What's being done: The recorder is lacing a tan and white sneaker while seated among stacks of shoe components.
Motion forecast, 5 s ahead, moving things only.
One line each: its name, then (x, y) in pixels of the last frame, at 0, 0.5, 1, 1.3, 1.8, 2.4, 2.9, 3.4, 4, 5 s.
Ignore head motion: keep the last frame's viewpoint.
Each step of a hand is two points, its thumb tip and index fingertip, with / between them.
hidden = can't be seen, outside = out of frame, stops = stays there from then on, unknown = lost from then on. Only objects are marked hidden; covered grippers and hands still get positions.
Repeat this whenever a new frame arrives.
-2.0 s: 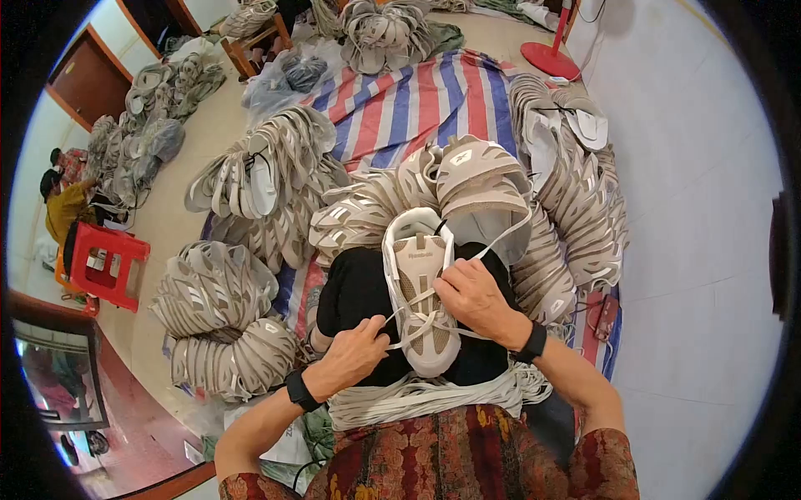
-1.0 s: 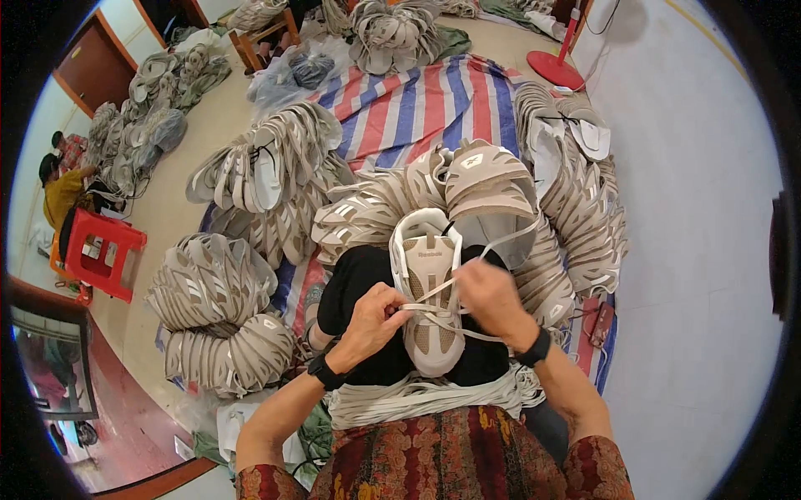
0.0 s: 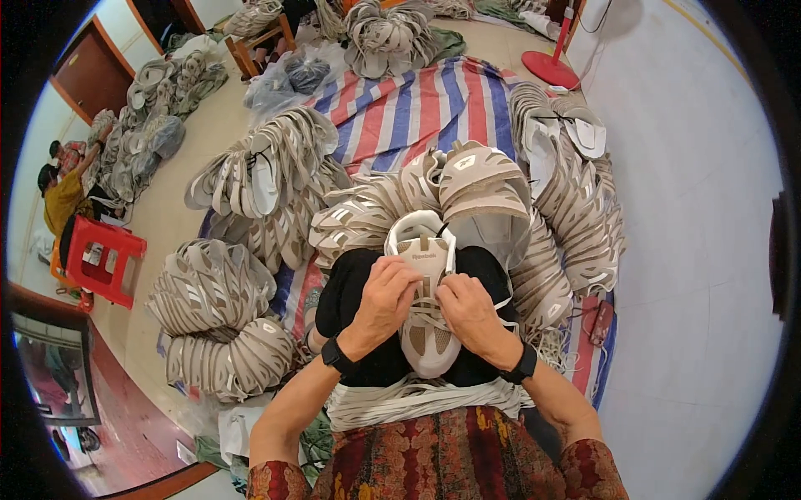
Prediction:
left hand: (413, 284)/(416, 275) (411, 277)/(414, 272) (410, 269)/(411, 264) (411, 270)/(411, 264) (426, 283)/(427, 277) (436, 302)/(439, 296) (206, 277)/(203, 272) (397, 293)/(393, 280) (309, 271)/(302, 265) (400, 302)/(390, 303)
right hand: (441, 303)/(442, 296) (434, 309)/(437, 300) (433, 309)/(438, 301) (427, 310)/(435, 301) (448, 297)/(444, 278) (446, 310)/(454, 287) (445, 300)/(444, 290) (479, 333)/(478, 299) (505, 310)/(515, 314) (457, 301)/(462, 296)

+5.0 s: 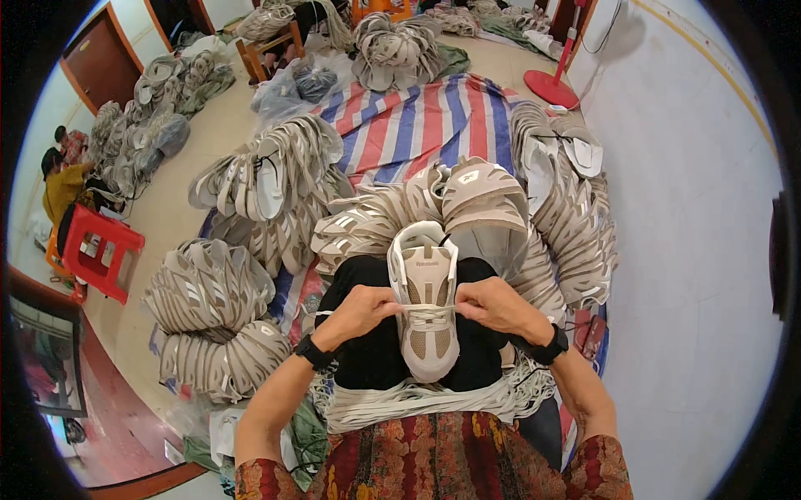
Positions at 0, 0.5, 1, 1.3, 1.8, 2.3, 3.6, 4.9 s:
flat cream shoelace: (427, 311) (425, 313) (428, 309) (431, 308) (438, 316) (425, 312) (405, 317) (409, 324)
left hand: (402, 307)/(392, 309) (358, 322)/(362, 299) (245, 320)/(240, 329) (166, 351)/(166, 357) (110, 368)/(106, 360) (320, 270)/(323, 262) (392, 305)/(393, 304) (399, 304)/(391, 302)
right hand: (458, 308)/(462, 303) (457, 350)/(457, 343) (599, 258)/(601, 261) (697, 255)/(700, 260) (714, 285)/(711, 271) (460, 301)/(457, 304) (421, 312)/(416, 298) (418, 304)/(417, 292)

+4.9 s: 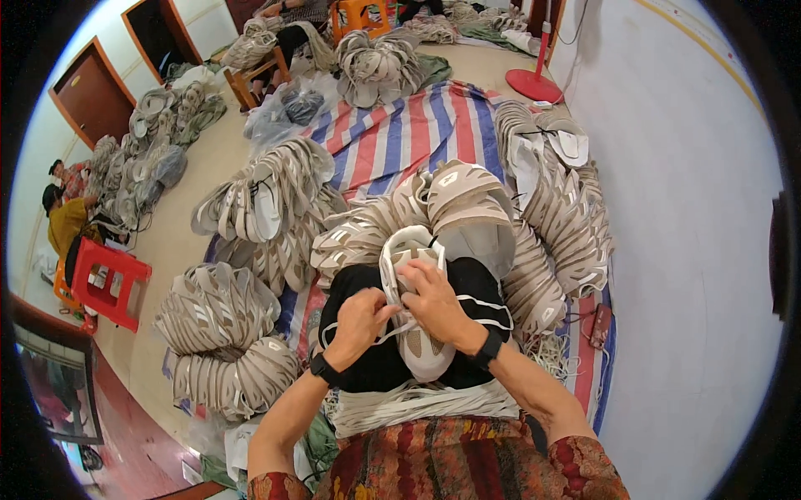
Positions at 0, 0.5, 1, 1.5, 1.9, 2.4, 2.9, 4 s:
flat cream shoelace: (405, 326) (428, 319) (419, 307) stops
left hand: (395, 309)/(386, 308) (431, 302)/(436, 295) (257, 259)/(254, 261) (391, 293)/(385, 278) (256, 257)/(251, 256) (400, 351)/(394, 333) (396, 311)/(385, 313) (214, 343)/(214, 349)
right hand: (411, 306)/(410, 295) (442, 308)/(442, 306) (574, 215)/(561, 212) (456, 355)/(446, 315) (457, 295)/(449, 275) (442, 289)/(446, 290) (461, 299)/(454, 278) (645, 275)/(646, 279)

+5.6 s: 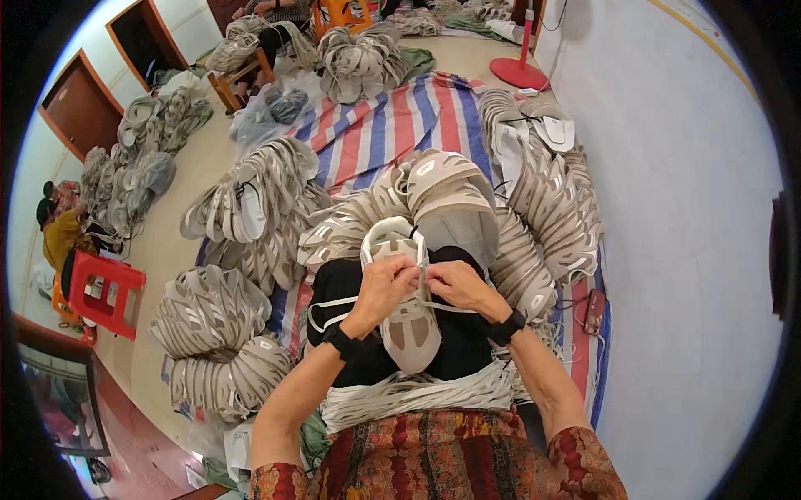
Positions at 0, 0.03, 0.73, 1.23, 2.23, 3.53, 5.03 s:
flat cream shoelace: (412, 304) (411, 304) (387, 302) (386, 301) (406, 304) (400, 296) (384, 299)
left hand: (414, 269)/(416, 271) (415, 268)/(417, 271) (373, 300)/(373, 299) (374, 296)/(371, 299) (404, 274)/(406, 269) (375, 255)/(371, 245) (349, 253)/(362, 244)
right hand: (427, 282)/(429, 280) (427, 281)/(430, 278) (396, 298)/(389, 281) (396, 300)/(386, 281) (426, 279)/(412, 258) (415, 338)/(411, 331) (401, 287)/(397, 279)

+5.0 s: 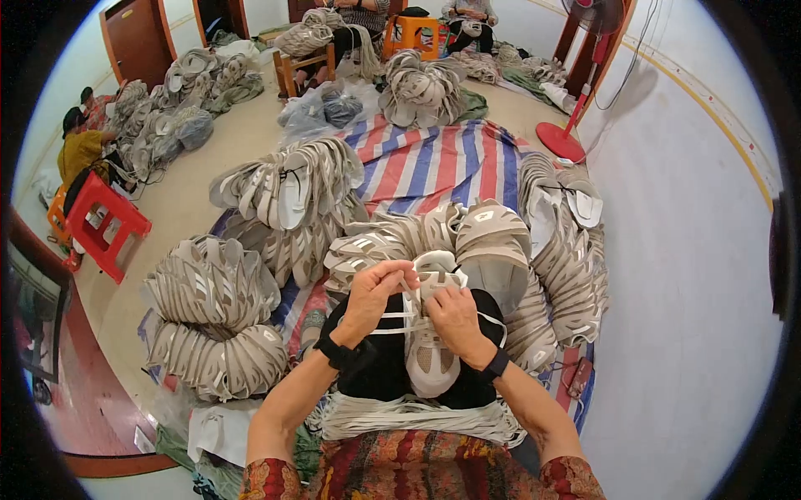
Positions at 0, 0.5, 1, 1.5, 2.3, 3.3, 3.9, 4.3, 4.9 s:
flat cream shoelace: (417, 322) (432, 325) (441, 322) (435, 327) (435, 327) (431, 321) (429, 319) stops
left hand: (399, 272)/(413, 267) (420, 304)/(416, 299) (426, 306)/(424, 303) (424, 305)/(426, 301) (419, 306)/(415, 307) (385, 281)/(390, 278) (394, 294)/(395, 283) stops
right hand: (432, 315)/(431, 307) (423, 350)/(432, 342) (442, 337)/(451, 337) (441, 313)/(444, 307) (458, 303)/(460, 288) (470, 292)/(468, 284) (461, 374)/(461, 334) (486, 329)/(483, 317) (493, 316)/(490, 312)

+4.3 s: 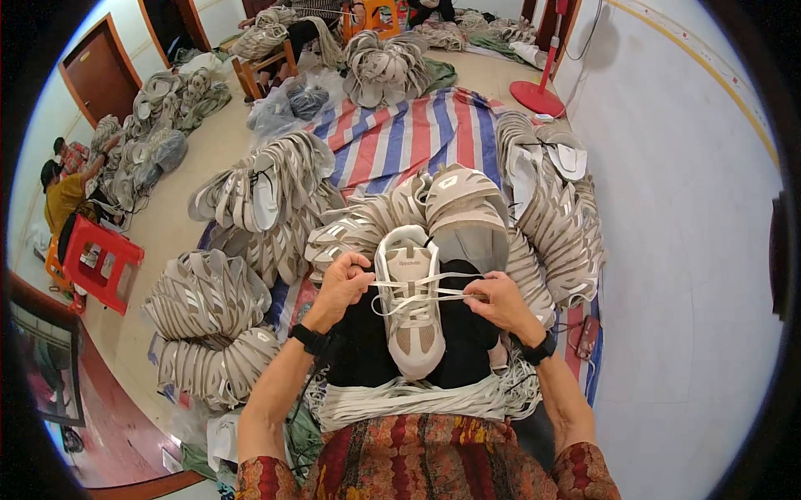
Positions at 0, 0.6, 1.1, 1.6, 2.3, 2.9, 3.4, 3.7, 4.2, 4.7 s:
left hand: (372, 275)/(368, 266) (371, 277)/(364, 268) (371, 273)/(362, 267) (280, 239)/(271, 239) (389, 312)/(386, 303) (393, 299)/(381, 306) (375, 295)/(371, 289) (391, 278)/(390, 267) (393, 288)/(394, 276) (391, 297)/(389, 287)
right hand: (471, 301)/(465, 289) (476, 287)/(472, 283) (481, 286)/(485, 280) (449, 309)/(446, 292) (488, 263)/(490, 263) (432, 287)/(437, 290) (438, 274)/(443, 285) (445, 268)/(443, 275) (426, 277)/(432, 277) (428, 308)/(434, 301)

